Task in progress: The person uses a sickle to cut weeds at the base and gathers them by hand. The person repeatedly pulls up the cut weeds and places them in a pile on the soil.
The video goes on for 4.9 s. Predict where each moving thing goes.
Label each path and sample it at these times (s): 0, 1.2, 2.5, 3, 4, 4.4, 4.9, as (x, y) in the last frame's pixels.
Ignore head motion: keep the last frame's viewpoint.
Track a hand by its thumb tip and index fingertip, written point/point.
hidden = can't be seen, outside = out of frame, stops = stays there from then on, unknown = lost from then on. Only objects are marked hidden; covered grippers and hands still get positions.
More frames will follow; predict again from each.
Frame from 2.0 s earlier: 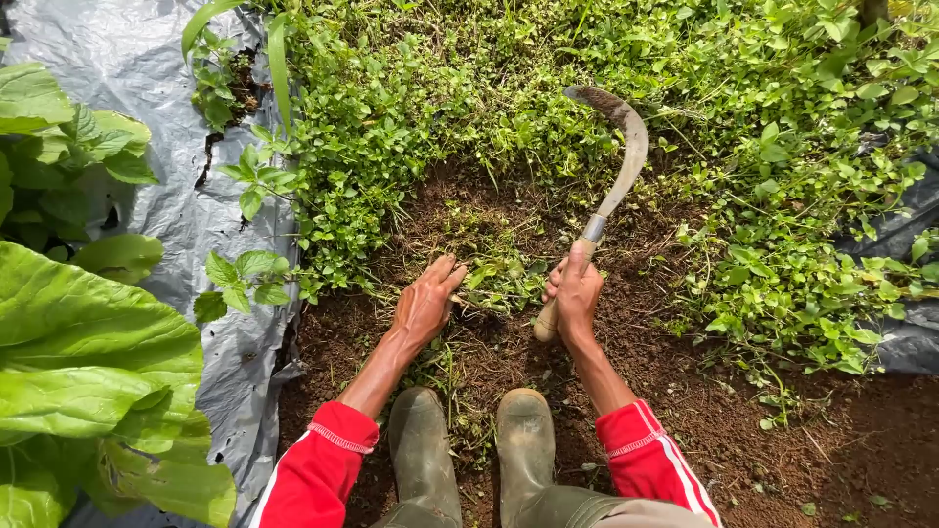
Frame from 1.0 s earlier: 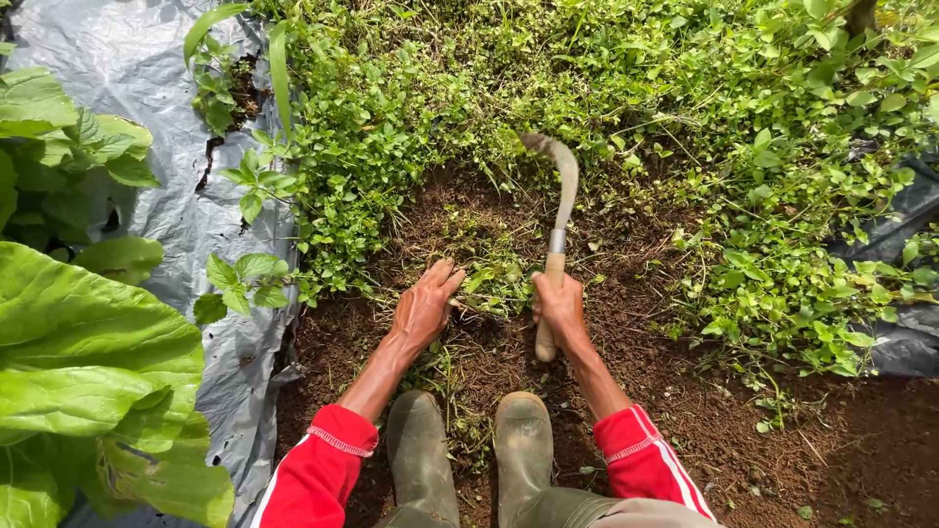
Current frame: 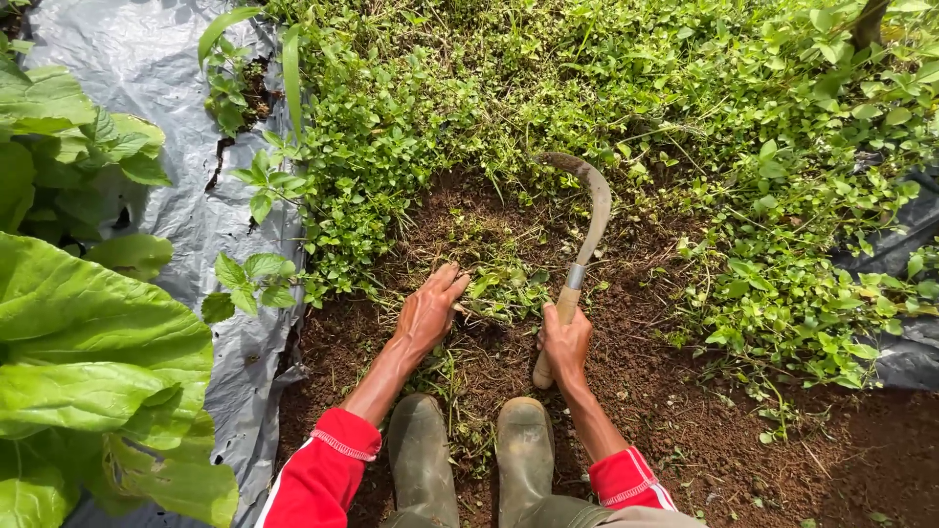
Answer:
curved sickle with wooden handle: (581, 261) (581, 231) (588, 245) (573, 257) (577, 284) (575, 288) (563, 274)
right hand: (549, 306)/(547, 311) (548, 274)/(547, 278) (557, 288)/(555, 290) (552, 300)/(550, 303) (552, 327)/(549, 330) (556, 333)/(553, 333) (562, 298)/(541, 321)

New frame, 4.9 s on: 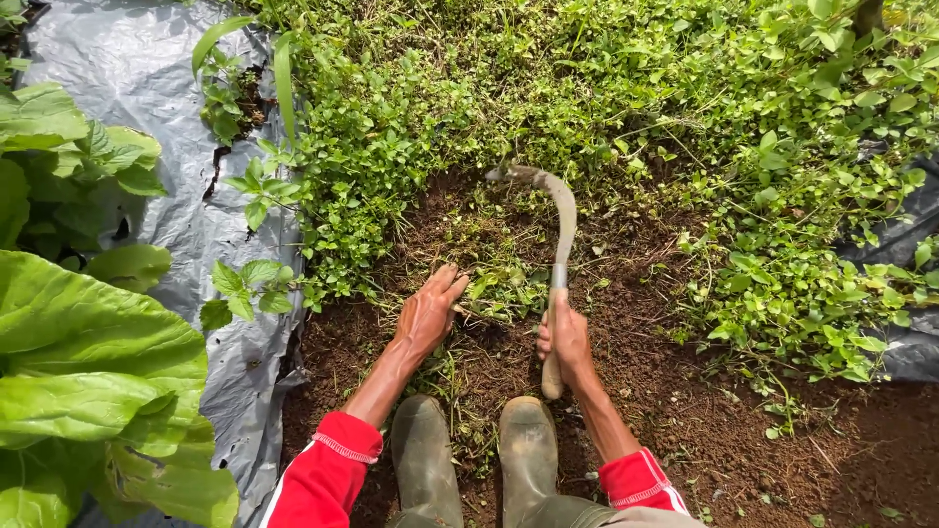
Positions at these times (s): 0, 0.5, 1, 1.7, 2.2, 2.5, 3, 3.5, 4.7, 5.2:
curved sickle with wooden handle: (560, 271) (580, 247) (595, 227) (537, 265) (540, 270) (553, 233) (537, 247) (525, 261) (570, 214) (557, 215)
right hand: (560, 296)/(540, 320) (575, 276)/(548, 299) (585, 257)/(555, 278) (538, 284)/(521, 312) (542, 291)/(523, 319) (548, 259)/(527, 285) (538, 265)/(522, 294) (527, 279)/(513, 309) (556, 247)/(534, 267) (547, 243)/(527, 266)

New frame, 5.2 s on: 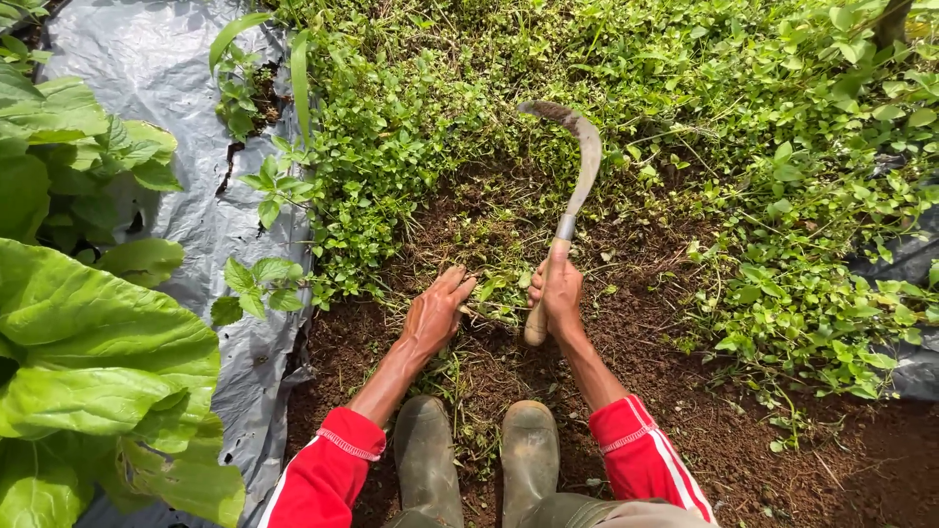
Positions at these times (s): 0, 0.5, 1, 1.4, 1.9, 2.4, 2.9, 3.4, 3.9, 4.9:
curved sickle with wooden handle: (568, 220) (551, 229) (541, 248) (547, 240) (530, 259) (534, 261) (539, 255) (547, 260) (550, 247) (561, 263)
right hand: (557, 248)/(536, 270) (546, 254)/(529, 278) (543, 269)/(526, 295) (546, 261)/(530, 286) (531, 277)/(521, 305) (536, 281)/(524, 308) (541, 279)/(527, 304) (548, 282)/(533, 309) (549, 272)/(532, 298) (561, 285)/(545, 316)

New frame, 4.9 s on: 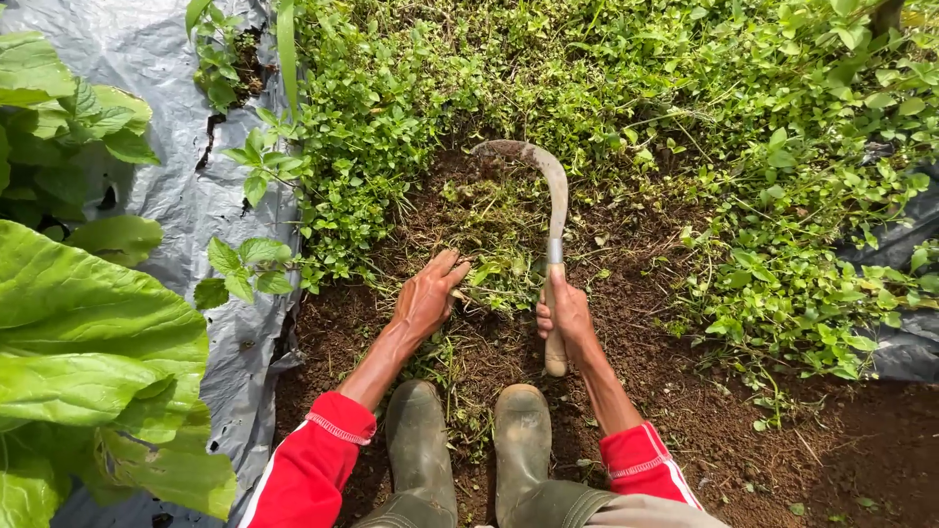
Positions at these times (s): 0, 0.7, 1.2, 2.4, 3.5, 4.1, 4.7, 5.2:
curved sickle with wooden handle: (556, 246) (545, 298) (549, 309) (584, 286) (533, 264) (518, 299) (539, 295) (528, 365)
bunch of cut green weeds: (499, 261) (496, 271) (500, 268) (502, 303) (494, 309) (460, 318) (425, 328) (419, 354)
left hand: (440, 290)/(464, 268) (455, 294)/(482, 217) (444, 298)/(486, 245) (432, 318)/(477, 279) (436, 349)/(461, 293) (462, 349)/(454, 302) (450, 459)/(447, 351) (442, 459)/(444, 361)
right hand: (555, 268)/(538, 300) (550, 325)/(544, 355) (554, 330)/(540, 364) (586, 311)/(567, 338) (538, 281)/(535, 315) (528, 317)/(538, 348) (548, 315)/(547, 348) (530, 381)/(535, 417)

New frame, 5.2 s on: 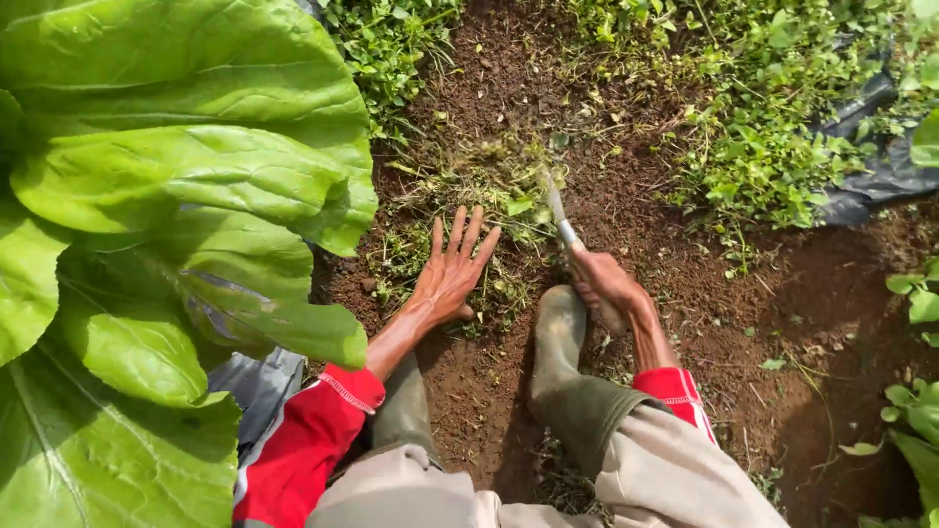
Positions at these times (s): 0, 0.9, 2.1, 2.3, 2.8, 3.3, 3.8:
curved sickle with wooden handle: (566, 232) (592, 233) (562, 284) (560, 294) (607, 264) (587, 257) (601, 213)
bunch of cut green weeds: (477, 220) (509, 226) (495, 230) (492, 228) (506, 224) (508, 218) (512, 217)
left hand: (503, 321)/(499, 227) (479, 297)/(457, 234) (489, 307)/(465, 242) (472, 295)/(460, 227) (464, 294)/(420, 206) (510, 278)/(440, 209) (498, 254)/(418, 195)
right hand: (571, 246)/(573, 279) (589, 256)/(580, 285) (565, 295)/(550, 324) (562, 310)/(551, 339) (595, 289)/(580, 312) (584, 280)/(563, 302) (596, 232)/(575, 255)

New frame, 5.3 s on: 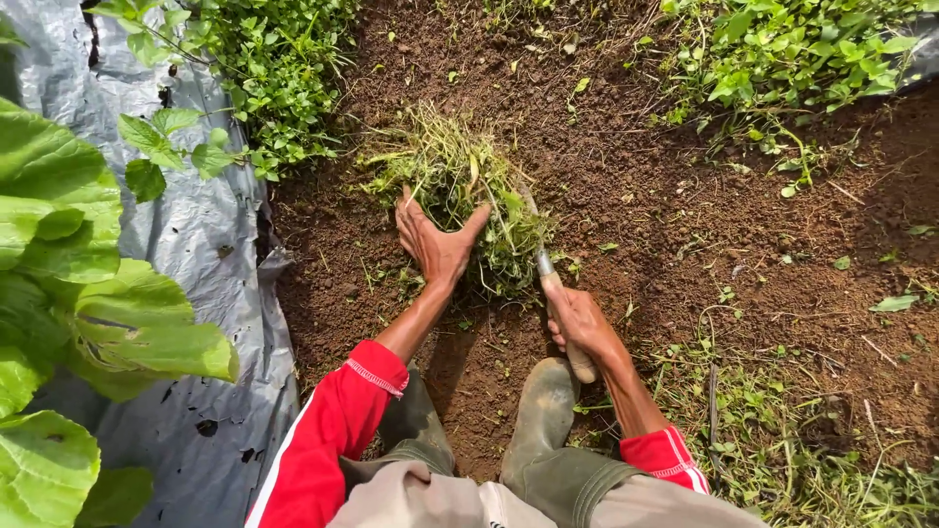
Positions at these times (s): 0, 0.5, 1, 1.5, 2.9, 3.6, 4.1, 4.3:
curved sickle with wooden handle: (546, 267) (539, 262) (587, 319) (688, 428) (638, 334) (554, 318) (516, 306) (592, 277)
bunch of cut green weeds: (462, 194) (462, 190) (538, 212) (729, 291) hidden hidden hidden hidden
left hand: (489, 208)/(403, 187) (485, 215)/(416, 197) (559, 243)/(504, 207) (733, 337)/(693, 264) (507, 318)/(445, 254) (475, 257)/(493, 241) (474, 266)/(487, 249) (471, 268)/(488, 253)
right hand: (546, 284)/(544, 318) (532, 246)/(531, 266) (584, 308)/(572, 318) (691, 406)/(666, 410) (623, 343)/(626, 322) (539, 341)/(530, 334) (505, 329)/(498, 324) (571, 297)/(560, 292)

